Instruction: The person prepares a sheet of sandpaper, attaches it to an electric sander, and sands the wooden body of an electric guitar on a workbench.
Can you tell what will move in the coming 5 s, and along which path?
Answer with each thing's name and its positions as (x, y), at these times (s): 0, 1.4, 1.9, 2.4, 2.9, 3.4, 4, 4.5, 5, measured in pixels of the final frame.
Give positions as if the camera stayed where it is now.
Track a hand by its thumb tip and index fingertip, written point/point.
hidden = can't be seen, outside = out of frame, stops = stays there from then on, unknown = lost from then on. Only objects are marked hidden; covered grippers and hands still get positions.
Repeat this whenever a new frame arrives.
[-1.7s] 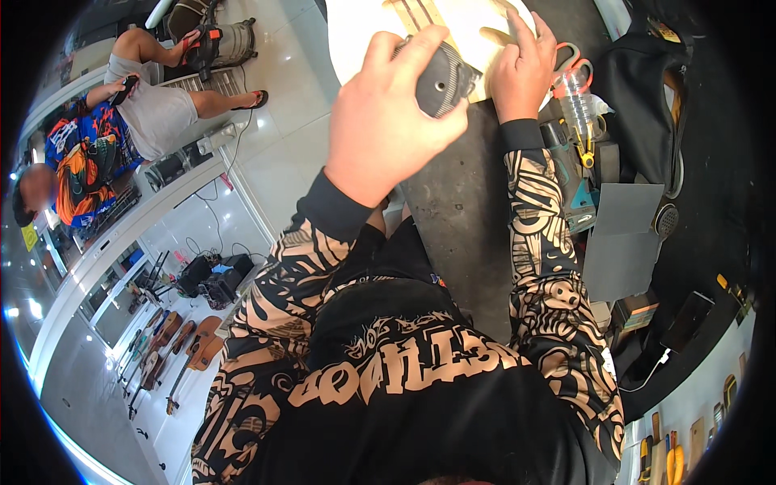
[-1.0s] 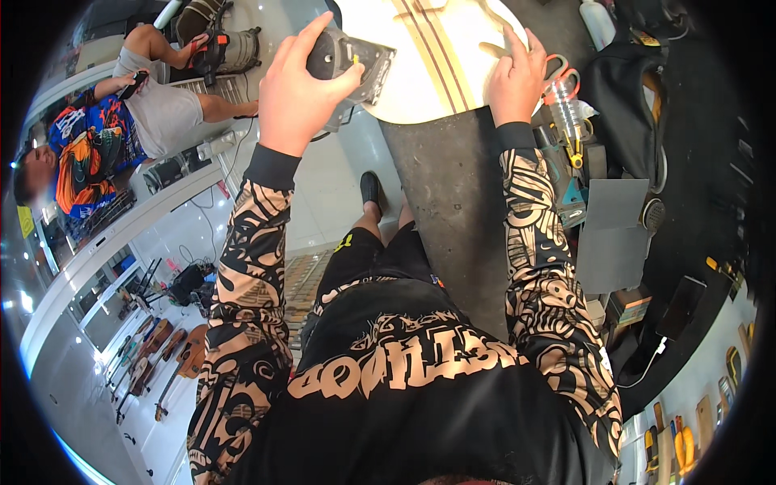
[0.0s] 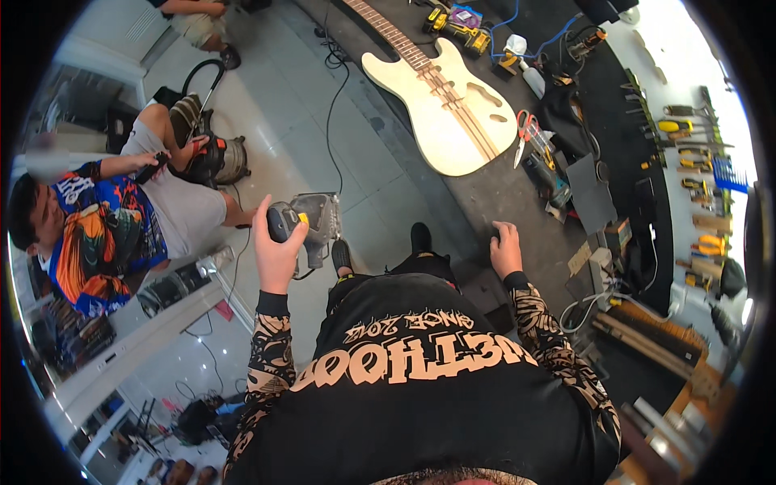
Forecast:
grey electric palm sander: (304, 223) (246, 232) (380, 232) (533, 254) (535, 233) (536, 245) stops
left hand: (299, 223)/(268, 197) (228, 213)/(255, 206) (354, 200)/(361, 193) (525, 269)/(538, 237) (541, 258)/(554, 229) (427, 204)/(418, 168) (229, 209)/(234, 200) (336, 210)/(338, 196) (313, 175)/(315, 164)
right hand: (494, 237)/(493, 222) (272, 258)/(262, 220) (403, 260)/(407, 245) (453, 304)/(445, 297) (477, 293)/(471, 287) (455, 252)/(442, 246) (369, 228)/(357, 225) (424, 259)/(422, 259) (426, 207)/(417, 198)

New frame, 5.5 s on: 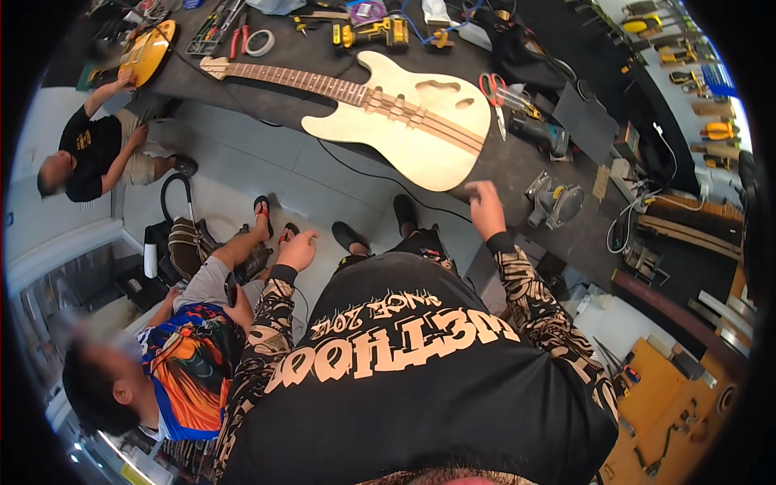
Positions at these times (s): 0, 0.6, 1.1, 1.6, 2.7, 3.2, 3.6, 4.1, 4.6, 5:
left hand: (309, 243)/(314, 235) (332, 255)/(337, 243) (336, 253)/(340, 245) (339, 260)/(342, 248) (314, 291)/(317, 288) (284, 295)/(280, 277) (311, 325)/(308, 315) (324, 308)/(320, 299) (318, 314)/(314, 307) (215, 311)/(206, 306)
right hand: (475, 198)/(469, 186) (455, 198)/(442, 173) (456, 197)/(448, 170) (431, 210)/(420, 194) (458, 219)/(451, 212) (470, 247)/(472, 244) (443, 267)/(439, 261) (476, 287)/(475, 284) (455, 268)/(453, 264) (459, 282)/(457, 278)

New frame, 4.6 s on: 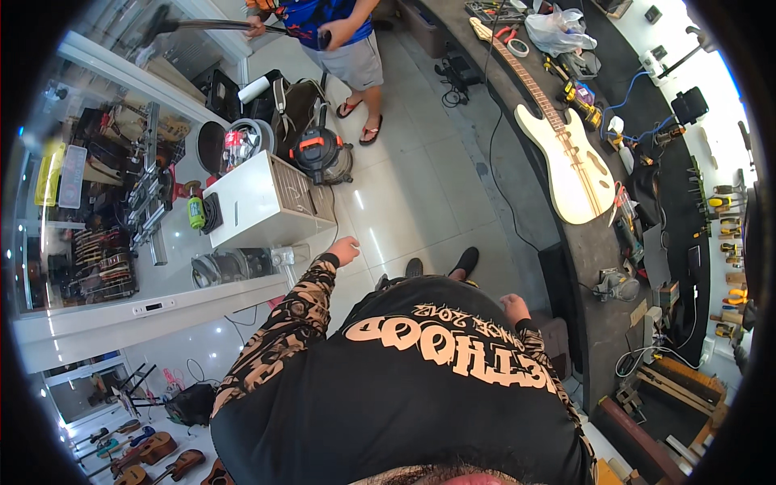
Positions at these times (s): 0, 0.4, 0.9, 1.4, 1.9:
chrome vacuum wand: (216, 25) (216, 25) (403, 59) (402, 82) (417, 69)
black vacuum nozzle head: (158, 24) (158, 24) (158, 24) (512, 124) (622, 132)
left hand: (357, 251)/(357, 244) (306, 148)/(301, 138) (414, 79)/(425, 57) (469, 109)/(468, 102) (497, 89)/(483, 80)
right hand: (501, 301)/(500, 297) (492, 317)/(489, 314) (523, 247)/(517, 245) (516, 98)/(509, 116) (625, 119)/(620, 126)

